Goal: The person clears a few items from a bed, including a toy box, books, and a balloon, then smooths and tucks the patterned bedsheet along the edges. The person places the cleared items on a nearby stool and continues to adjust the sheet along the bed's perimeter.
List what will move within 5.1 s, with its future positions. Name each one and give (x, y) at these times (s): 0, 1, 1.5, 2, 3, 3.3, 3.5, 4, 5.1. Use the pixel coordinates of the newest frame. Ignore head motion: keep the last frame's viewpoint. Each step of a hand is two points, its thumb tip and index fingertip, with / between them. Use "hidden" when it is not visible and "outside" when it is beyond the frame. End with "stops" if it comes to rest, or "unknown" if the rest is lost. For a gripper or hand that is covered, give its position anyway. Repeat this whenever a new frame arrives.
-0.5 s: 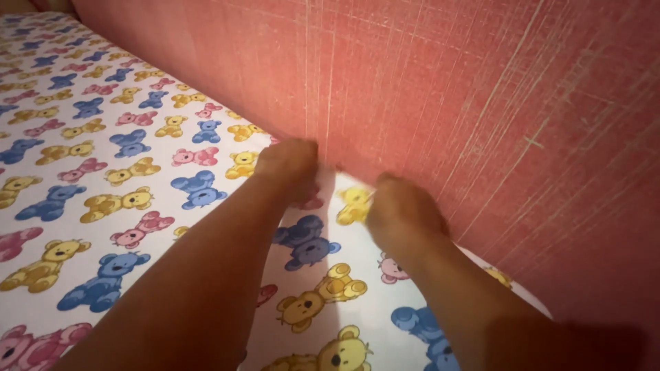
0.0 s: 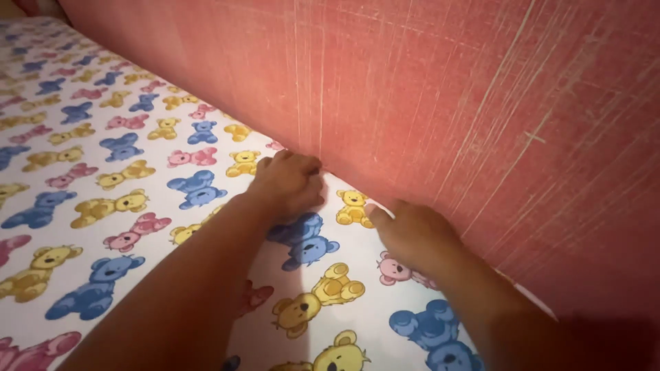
teddy bear patterned bedsheet: (144, 191) outside hidden hidden hidden hidden hidden hidden hidden
left hand: (317, 189)/(315, 172) (313, 206)/(310, 191) (217, 118)/(204, 123) outside unknown
right hand: (370, 199)/(389, 206) (372, 246)/(396, 287) (292, 147)/(320, 135) outside/(247, 15) outside outside outside (232, 123)/(247, 172) (180, 168)/(198, 181)

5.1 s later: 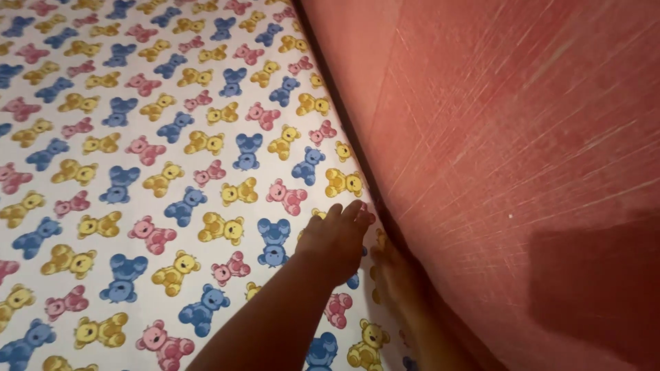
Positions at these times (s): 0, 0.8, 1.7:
teddy bear patterned bedsheet: (175, 175) (210, 179) (160, 191)
left hand: (350, 249)/(366, 218) (359, 246)/(369, 224) (276, 172)/(336, 187)
right hand: (375, 245)/(374, 238) (386, 245)/(374, 242) (389, 187)/(390, 193)

